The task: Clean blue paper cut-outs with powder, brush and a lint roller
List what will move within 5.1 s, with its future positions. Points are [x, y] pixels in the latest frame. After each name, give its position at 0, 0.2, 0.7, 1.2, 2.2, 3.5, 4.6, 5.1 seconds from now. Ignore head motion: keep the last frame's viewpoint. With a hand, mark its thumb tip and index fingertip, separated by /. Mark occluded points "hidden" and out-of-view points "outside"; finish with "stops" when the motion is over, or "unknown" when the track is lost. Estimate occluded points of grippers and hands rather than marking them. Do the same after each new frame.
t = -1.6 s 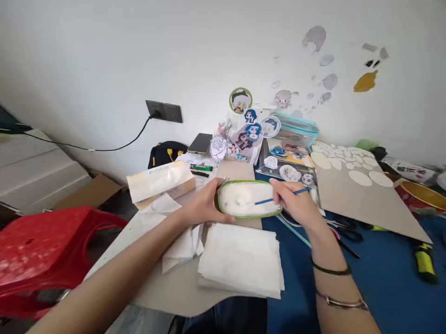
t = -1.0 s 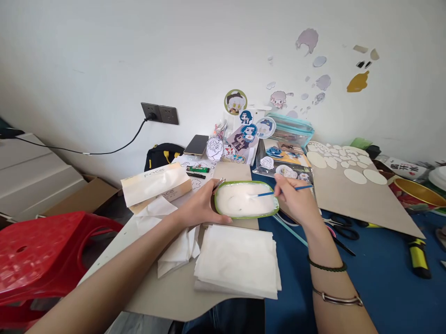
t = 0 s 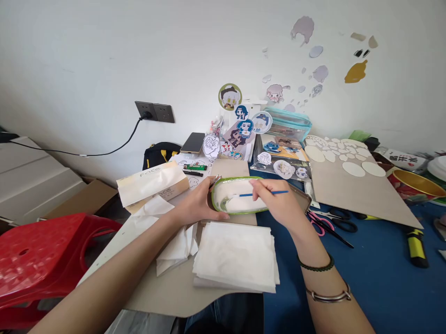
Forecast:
green-rimmed oval tray of white powder: [241, 196] [240, 197] [241, 198] [243, 198] [243, 196] [232, 188] [230, 184] [230, 181]
thin blue paintbrush: [261, 194] [257, 202] [272, 205] [282, 200] [297, 189] [264, 187] [261, 188] [261, 188]
left hand: [228, 218]/[225, 181] [228, 219]/[224, 181] [228, 220]/[224, 182] [228, 220]/[223, 181] [228, 218]/[224, 181] [214, 204]/[211, 172] [216, 197]/[207, 170] [216, 190]/[208, 178]
right hand: [254, 185]/[261, 208] [250, 188]/[256, 210] [257, 186]/[266, 211] [268, 179]/[276, 204] [286, 171]/[289, 194] [275, 173]/[264, 185] [272, 177]/[273, 185] [278, 168]/[275, 181]

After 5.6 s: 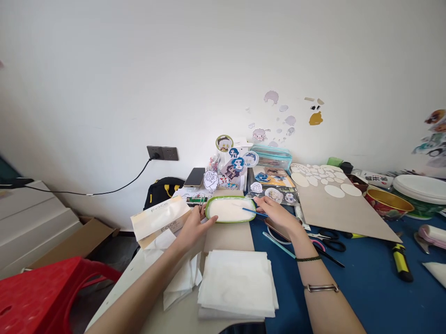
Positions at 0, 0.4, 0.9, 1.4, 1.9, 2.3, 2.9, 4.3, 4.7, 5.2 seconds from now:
metal tweezers: [203, 212] [202, 208] [212, 215] [215, 219] [215, 219] [212, 221] [212, 222] [212, 226] stops
right hand: [255, 198]/[257, 207] [268, 194]/[270, 203] [270, 197]/[270, 204] [265, 202]/[266, 208] [264, 203]/[265, 209] [266, 201]/[268, 211] [300, 191]/[297, 206] [283, 179]/[282, 180] [284, 178]/[281, 181] [284, 177]/[286, 178]

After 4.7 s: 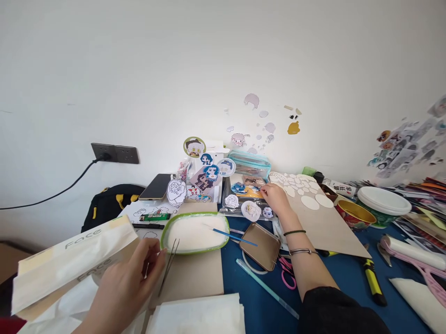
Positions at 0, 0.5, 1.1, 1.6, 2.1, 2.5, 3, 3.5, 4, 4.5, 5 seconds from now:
small blue paper strip: hidden hidden hidden [267, 182] [271, 190] [267, 183] hidden hidden hidden hidden [265, 247]
right hand: [263, 190]/[260, 193] [263, 189]/[264, 190] [262, 189]/[263, 191] [265, 187]/[266, 190] [274, 189]/[274, 192] [268, 189]/[270, 191] [256, 183]/[258, 181] [265, 189]/[268, 188] [259, 193]/[262, 192] [264, 196]/[264, 199] [269, 236]/[263, 239]

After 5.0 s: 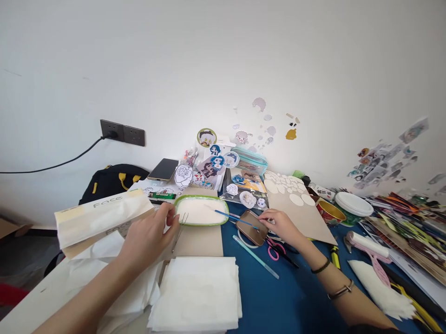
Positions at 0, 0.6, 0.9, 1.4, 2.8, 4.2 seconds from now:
right hand: [261, 219]/[256, 222] [260, 185]/[261, 183] [256, 183]/[257, 181] [255, 184]/[256, 182] [263, 222]/[258, 225] [253, 183]/[255, 181]

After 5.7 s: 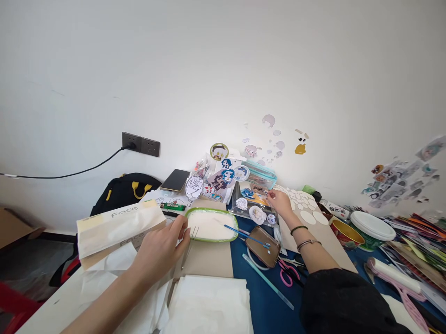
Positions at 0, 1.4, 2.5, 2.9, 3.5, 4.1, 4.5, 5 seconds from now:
right hand: [265, 195]/[267, 194] [256, 196]/[257, 193] [269, 233]/[265, 235] [265, 195]/[267, 194] [256, 193]/[257, 191] [268, 230]/[267, 233] [273, 222]/[270, 226] [251, 193]/[253, 190]

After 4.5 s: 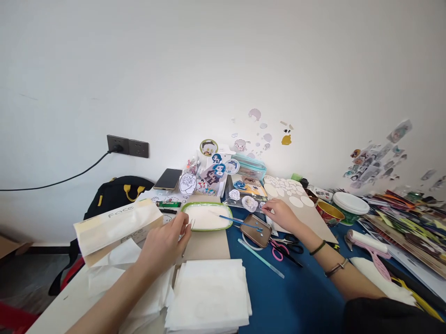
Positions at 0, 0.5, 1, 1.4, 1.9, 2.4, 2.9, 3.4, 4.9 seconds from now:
large blue paper cut-out: [239, 185] [239, 185] [239, 185] [239, 185] [239, 185] [239, 185] [238, 183] [238, 182] [273, 287]
left hand: [186, 225]/[185, 228] [184, 224]/[182, 230] [185, 226]/[183, 230] [184, 225]/[182, 230] [187, 226]/[184, 229] [187, 226]/[185, 231] [185, 226]/[184, 231] [184, 225]/[184, 230] [182, 221]/[179, 219]
right hand: [263, 209]/[262, 213] [243, 185]/[244, 182] [242, 185]/[243, 182] [245, 185]/[245, 183] [259, 224]/[255, 213] [254, 196]/[255, 191] [232, 184]/[245, 181] [236, 182]/[244, 179] [273, 304]/[272, 267]

